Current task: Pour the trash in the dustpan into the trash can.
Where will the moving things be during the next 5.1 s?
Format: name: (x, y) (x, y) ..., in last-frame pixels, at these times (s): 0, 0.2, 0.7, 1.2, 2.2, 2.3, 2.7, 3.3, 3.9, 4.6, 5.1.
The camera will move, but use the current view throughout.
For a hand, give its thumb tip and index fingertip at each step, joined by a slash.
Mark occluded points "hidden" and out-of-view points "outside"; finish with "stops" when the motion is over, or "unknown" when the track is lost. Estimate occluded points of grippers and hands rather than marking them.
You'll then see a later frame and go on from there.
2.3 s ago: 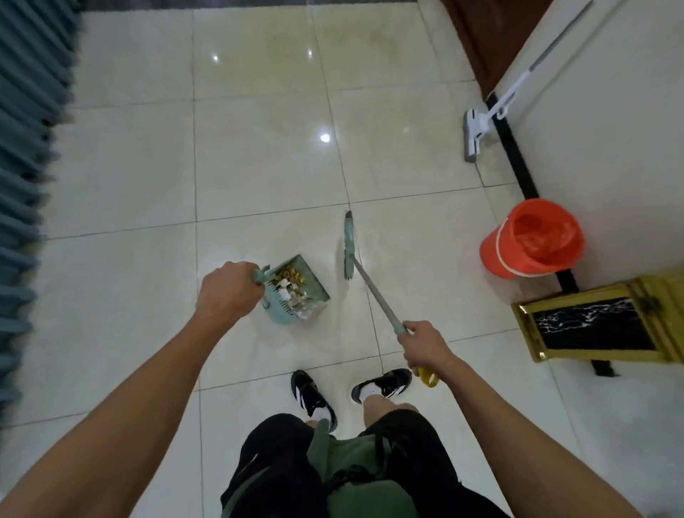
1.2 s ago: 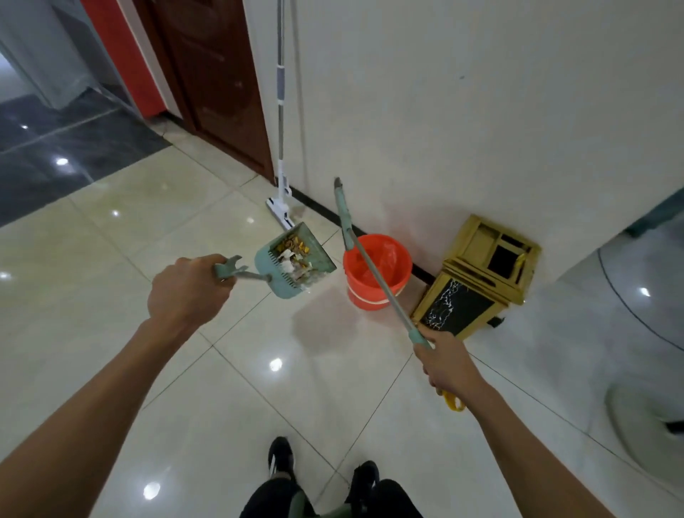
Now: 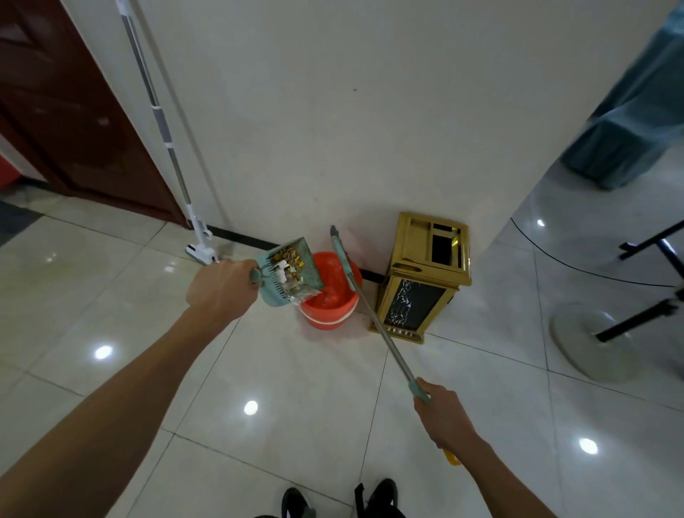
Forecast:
green broom with yellow tip: (378, 324) (374, 317) (382, 315) (384, 310) (376, 304) (376, 304) (383, 301) (379, 280) (367, 280) (365, 255) (369, 272)
green long-handled dustpan: (289, 273) (299, 267) (320, 255) (326, 262) (322, 264) (322, 263) (322, 257) (336, 259) (345, 259) (353, 253) (349, 252)
pile of paper and wrapper scraps: (289, 270) (301, 265) (326, 255) (335, 268) (330, 271) (329, 272) (335, 281) (327, 299) stops
left hand: (251, 275)/(249, 273) (269, 268)/(268, 270) (311, 276)/(310, 267) (315, 284)/(317, 277) (313, 319)/(316, 316) (319, 318)/(317, 317) (317, 304)/(317, 306) (325, 309)/(323, 309) (335, 315)/(334, 316) (330, 298)/(328, 300) (337, 291)/(337, 294)
right hand: (419, 395)/(420, 378) (413, 387)/(413, 370) (417, 381)/(417, 364) (419, 375)/(419, 359) (412, 374)/(413, 356) (411, 374)/(412, 356) (419, 375)/(421, 357) (419, 362)/(420, 341) (409, 352)/(408, 334) (406, 335)/(404, 316) (415, 353)/(413, 333)

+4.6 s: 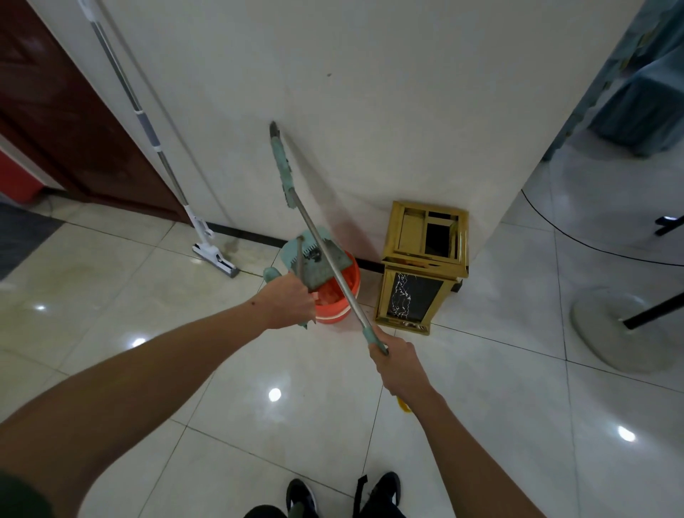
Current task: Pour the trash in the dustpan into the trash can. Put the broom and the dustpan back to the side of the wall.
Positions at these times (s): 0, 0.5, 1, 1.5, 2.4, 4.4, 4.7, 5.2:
green broom with yellow tip: (328, 258) (333, 277) (332, 286) (277, 285) (216, 265) (195, 158) stops
green long-handled dustpan: (313, 257) (306, 258) (303, 280) (238, 289) (192, 273) (213, 190) (214, 191) (218, 193)
left hand: (291, 306)/(288, 309) (294, 300)/(295, 302) (255, 285)/(250, 285) (173, 328)/(174, 328) (158, 291)/(166, 290) (213, 199)/(213, 193) (216, 201)/(217, 193) (220, 208)/(223, 198)
right hand: (371, 343)/(372, 322) (380, 362)/(382, 339) (370, 361)/(372, 334) (324, 350)/(320, 338) (248, 290)/(248, 294) (208, 161)/(203, 158) (205, 161)/(203, 166) (207, 160)/(204, 158)

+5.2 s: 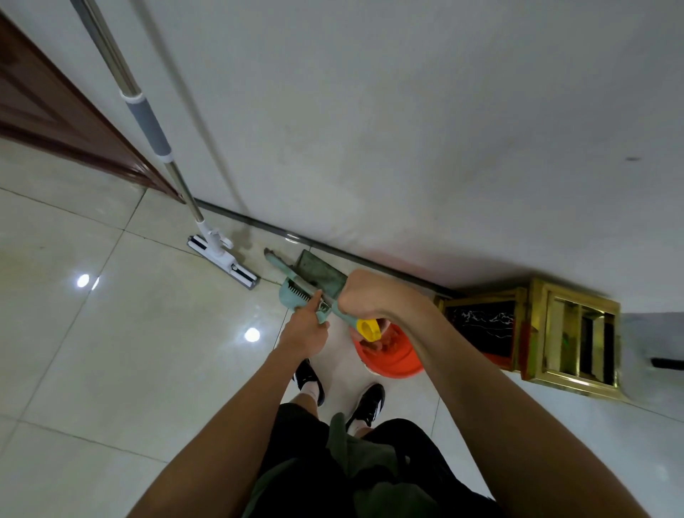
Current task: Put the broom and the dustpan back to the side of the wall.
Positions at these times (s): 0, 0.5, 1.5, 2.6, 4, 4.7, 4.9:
green broom with yellow tip: (323, 298) (321, 298) (314, 295) (311, 274) (317, 267) stops
left hand: (324, 321)/(317, 289) (319, 320)/(317, 287) (307, 325)/(322, 294) (312, 304)/(324, 282) (257, 430)/(240, 402) (55, 466)/(44, 441) (47, 430)/(40, 405)
right hand: (353, 302)/(356, 310) (338, 305)/(339, 313) (344, 286)/(342, 299) (381, 312)/(374, 323) (333, 402)/(328, 384) (178, 374)/(181, 360) (170, 351)/(178, 342)

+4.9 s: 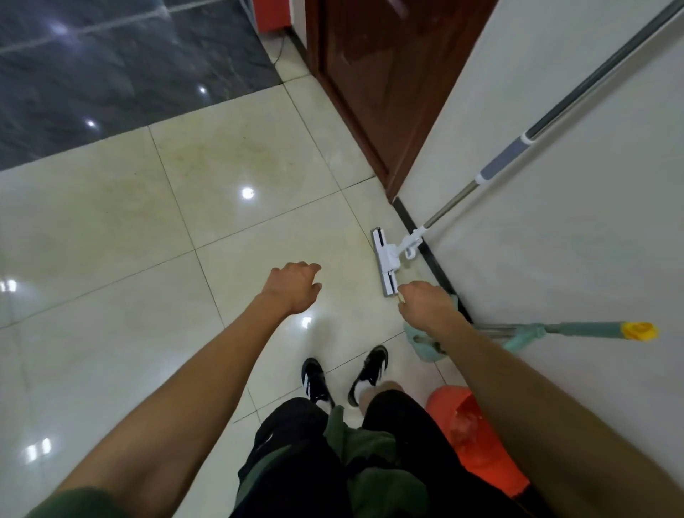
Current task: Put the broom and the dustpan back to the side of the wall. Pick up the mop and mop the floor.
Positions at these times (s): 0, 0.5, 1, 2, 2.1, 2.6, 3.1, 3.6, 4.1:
white sponge mop: (504, 159) (504, 159) (504, 159) (458, 169) (448, 176) (393, 214) (339, 285) (336, 333) (336, 401)
left hand: (318, 282)/(316, 264) (384, 203)/(382, 192) (461, 151)/(465, 145) (453, 160)/(462, 160) (441, 169)/(447, 169) (388, 215)/(393, 213) (329, 283)/(336, 278) (324, 344)/(332, 339) (323, 405)/(333, 402)
right hand: (406, 300)/(408, 298) (454, 225)/(453, 228) (517, 151)/(532, 151) (479, 135)/(483, 138) (465, 146)/(469, 150) (391, 200)/(396, 198) (333, 295)/(333, 277) (319, 364)/(328, 345) (310, 454)/(332, 435)

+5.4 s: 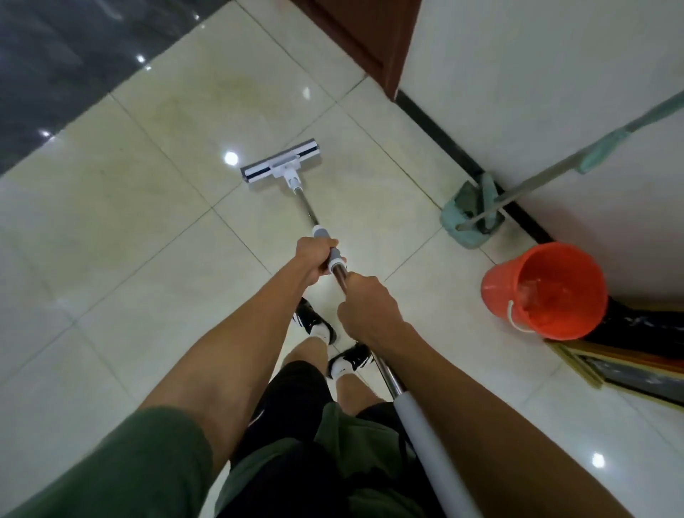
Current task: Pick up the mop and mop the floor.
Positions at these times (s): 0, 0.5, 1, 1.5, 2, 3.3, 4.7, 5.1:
white sponge mop: (328, 247) (181, 260) (69, 302) (2, 262) outside outside outside outside
left hand: (336, 245)/(333, 247) (202, 250)/(203, 255) (102, 290)/(104, 293) (39, 261)/(42, 264) outside (2, 250)/(3, 249) outside outside
right hand: (349, 302)/(349, 293) (211, 291)/(207, 286) (93, 310)/(91, 309) (10, 250)/(8, 252) outside outside outside outside

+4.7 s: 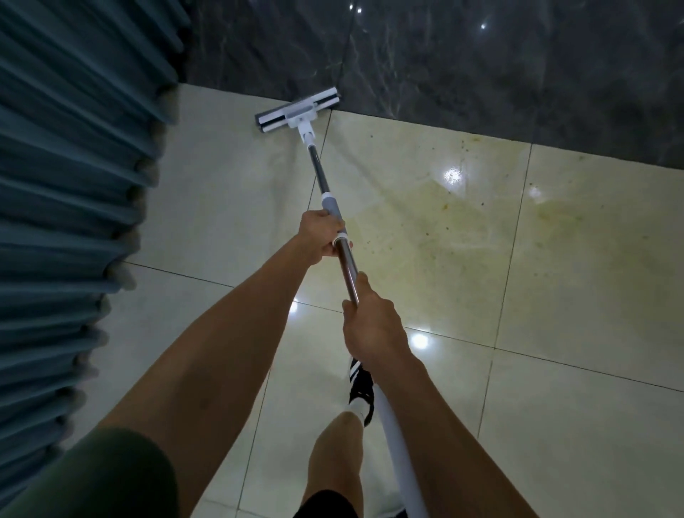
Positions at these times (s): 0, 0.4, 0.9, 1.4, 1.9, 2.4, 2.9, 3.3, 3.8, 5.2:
white sponge mop: (335, 218) (363, 267) (452, 431) (444, 391) (421, 217) (449, 261) (522, 435) (545, 473) (523, 311) (553, 493)
left hand: (344, 227)/(336, 225) (372, 277)/(364, 271) (452, 421)/(447, 419) (440, 384)/(438, 381) (422, 236)/(420, 231) (445, 277)/(443, 272) (509, 432)/(499, 421) (524, 465)/(523, 460) (513, 321)/(504, 308) (536, 493)/(523, 475)
right hand: (350, 297)/(364, 269) (381, 366)/(394, 331) outside outside/(472, 483) (427, 297)/(438, 275) (452, 355)/(464, 328) outside outside (530, 416)/(534, 387) outside

